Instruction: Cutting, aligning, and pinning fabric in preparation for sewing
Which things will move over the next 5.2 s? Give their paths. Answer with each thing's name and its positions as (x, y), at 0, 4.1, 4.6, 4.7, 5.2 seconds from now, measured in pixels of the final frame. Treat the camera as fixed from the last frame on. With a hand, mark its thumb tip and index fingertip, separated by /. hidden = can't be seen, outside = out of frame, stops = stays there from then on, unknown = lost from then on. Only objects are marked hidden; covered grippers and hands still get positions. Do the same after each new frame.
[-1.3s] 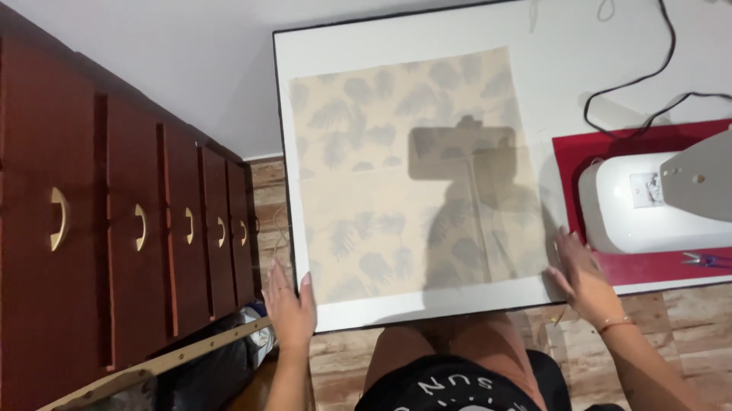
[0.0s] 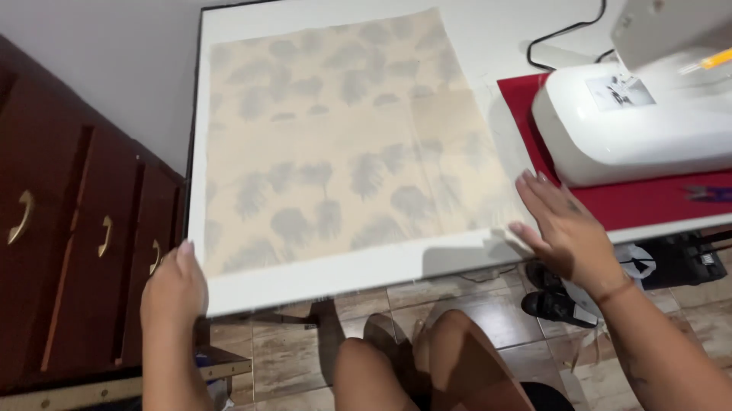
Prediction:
red-headed sewing pin: hidden hidden (387, 184) (386, 178) (358, 114)
left hand: (184, 246)/(187, 256) (194, 252)/(185, 257) (221, 217)/(210, 192) (256, 204)/(248, 174) (353, 145)/(351, 124)
right hand: (514, 229)/(517, 182) (716, 76)/(727, 75) (401, 190)/(397, 191) (400, 180)/(397, 177) (370, 114)/(367, 110)

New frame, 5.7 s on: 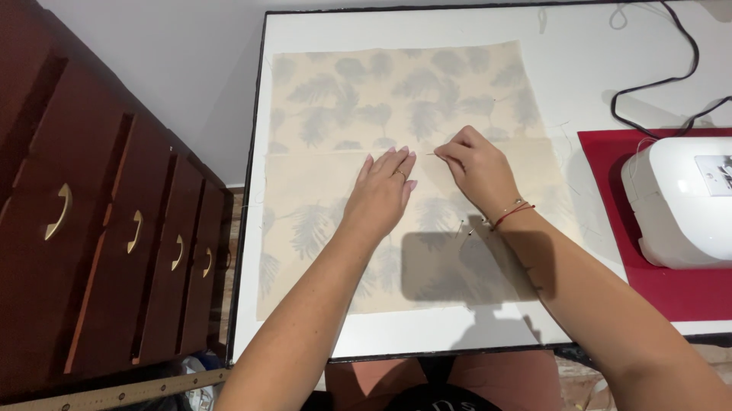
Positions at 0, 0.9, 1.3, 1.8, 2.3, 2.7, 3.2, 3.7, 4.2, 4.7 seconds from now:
black-headed sewing pin: hidden hidden hidden (465, 235) (480, 226) (437, 180) (440, 186) stops
left hand: (413, 182)/(412, 157) (421, 185)/(418, 159) (410, 184)/(404, 158) (336, 183)/(316, 152) (436, 227)/(437, 195) (434, 232)/(431, 200) (434, 231)/(433, 201) (428, 224)/(418, 192) (428, 223)/(423, 195) (419, 225)/(410, 195)
right hand: (444, 154)/(440, 155) (433, 158)/(428, 155) (439, 166)/(431, 158) (499, 160)/(510, 130) (485, 228)/(484, 223) (447, 182)/(447, 179) (451, 186)/(454, 190) (445, 186)/(446, 187) (445, 188)/(440, 183) (453, 203)/(446, 191)

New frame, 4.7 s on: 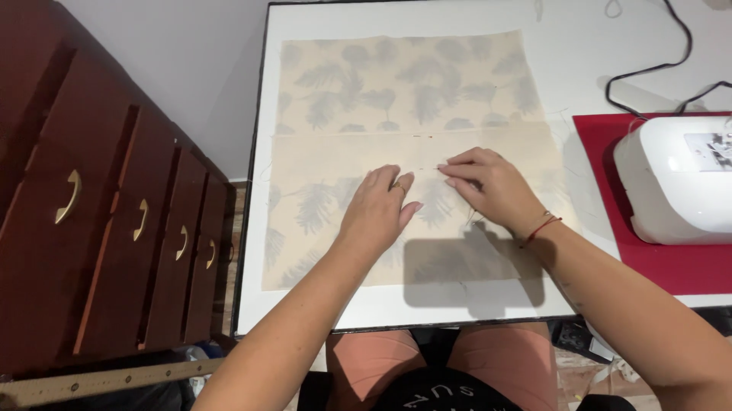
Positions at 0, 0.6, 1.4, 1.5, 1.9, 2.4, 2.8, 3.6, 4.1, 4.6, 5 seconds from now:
red-headed sewing pin: hidden (484, 219) (522, 212) (540, 228) (558, 250) (560, 250) (561, 253) (558, 253) (566, 254) (557, 259) (557, 259)
left hand: (416, 204)/(408, 176) (341, 197)/(317, 162) (526, 306)/(527, 251) (535, 313)/(535, 251) (538, 320)/(541, 261) (543, 318)/(547, 261) (560, 315)/(547, 262) (564, 303)/(556, 265) (563, 302)/(560, 267) (526, 330)/(528, 271) (413, 303)/(419, 244)
right hand: (449, 181)/(442, 171) (488, 165)/(496, 128) (541, 222)/(531, 212) (557, 242)/(546, 231) (586, 262)/(571, 255) (586, 260)/(573, 255) (586, 257)/(576, 257) (588, 255)/(571, 253) (583, 259)/(574, 251) (598, 287)/(576, 262) (592, 288)/(590, 248)

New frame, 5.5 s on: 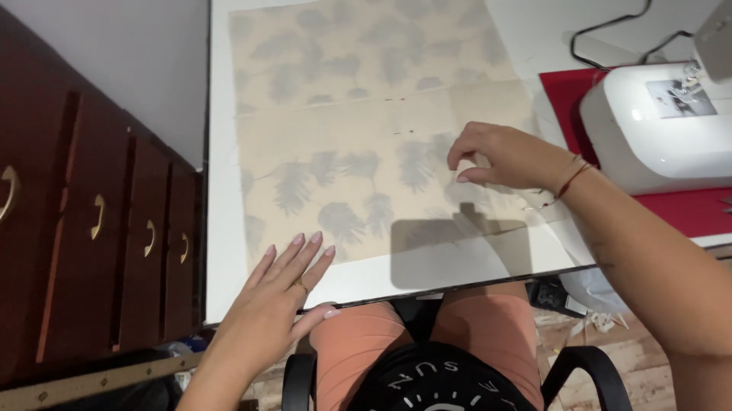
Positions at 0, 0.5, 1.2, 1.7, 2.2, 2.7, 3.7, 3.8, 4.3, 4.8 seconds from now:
black-headed sewing pin: (448, 175) (431, 179) (322, 236) (302, 255) (299, 253) (296, 254) (282, 264) (283, 266) (278, 267) (276, 267)
left hand: (334, 309)/(333, 246) (323, 316)/(307, 265) (323, 324)/(305, 268) (322, 317)/(308, 269) (324, 311)/(310, 266) (319, 309)/(308, 265) (327, 305)/(312, 266) (325, 304)/(307, 264) (323, 295)/(305, 259) (320, 293)/(306, 261)
right hand: (460, 178)/(455, 171) (439, 174)/(440, 175) (351, 237)/(348, 227) (349, 250)/(332, 250) (343, 247)/(337, 257) (339, 247)/(338, 254) (331, 242)/(328, 255) (330, 242)/(334, 257) (329, 242)/(328, 250) (330, 244)/(327, 249)

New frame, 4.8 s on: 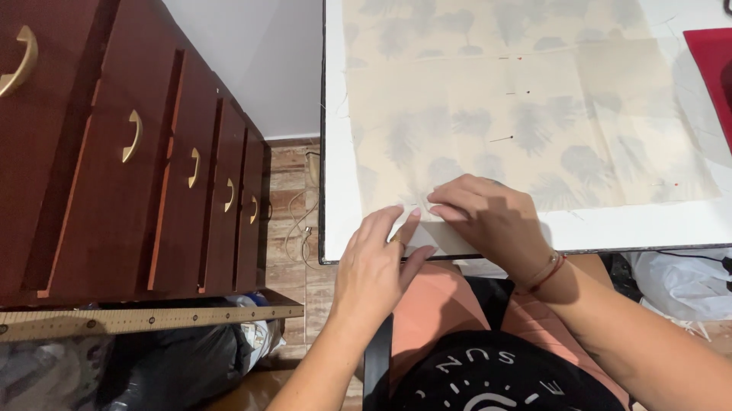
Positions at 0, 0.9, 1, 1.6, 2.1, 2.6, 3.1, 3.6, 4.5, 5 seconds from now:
beige leaf-print fabric: (504, 80) (508, 81) (508, 81) (497, 101) (529, 153) (516, 152) (501, 190) (485, 186) (495, 166) (495, 166)
black-headed sewing pin: (424, 204) (439, 215) (439, 215) (439, 215) (439, 215) (439, 215) hidden hidden hidden hidden
black-headed sewing pin: (503, 138) (503, 138) (503, 138) (503, 138) (503, 138) (504, 233) (556, 188) (559, 61) (411, 42) (380, 52)
left hand: (427, 249)/(413, 216) (398, 242)/(391, 212) (388, 247)/(386, 213) (339, 241)/(358, 221) (372, 299)/(399, 279) (489, 238)/(481, 179) (485, 280)/(489, 222) (502, 123)/(500, 86) (392, 86)/(379, 56) (364, 75)/(357, 51)
right hand: (439, 201)/(436, 206) (557, 210)/(533, 175) (632, 218)/(608, 171) (695, 202)/(676, 188) (627, 274)/(608, 245) (506, 234)/(515, 229) (573, 184)/(560, 182) (575, 52)/(567, 50) (419, 36)/(414, 32) (390, 50)/(383, 52)

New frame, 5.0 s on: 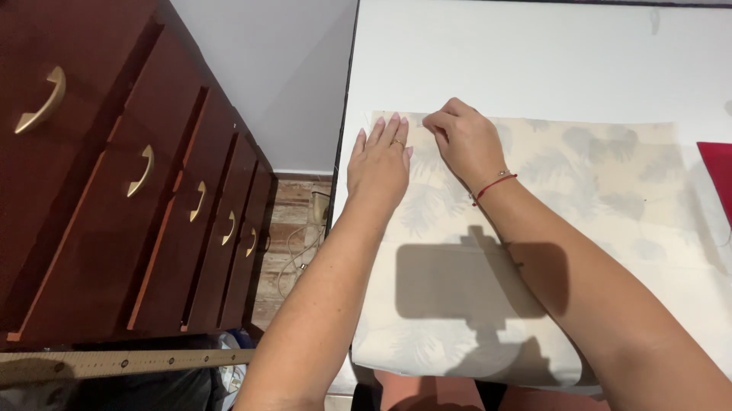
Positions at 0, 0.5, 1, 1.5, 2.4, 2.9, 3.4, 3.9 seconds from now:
black-headed sewing pin: (422, 123) (417, 121) (418, 120) (415, 119) (395, 122) stops
left hand: (408, 148)/(402, 122) (407, 144)/(402, 120) (415, 147)/(412, 125) (407, 145)/(398, 126) (449, 185)/(413, 150) (446, 195)/(420, 153) (525, 184)/(507, 138) (585, 181)/(564, 138)
right hand: (435, 125)/(428, 126) (429, 126)/(426, 130) (429, 123)/(426, 121) (428, 131)/(422, 124) (645, 216)/(643, 200) (673, 224)/(673, 218) outside outside

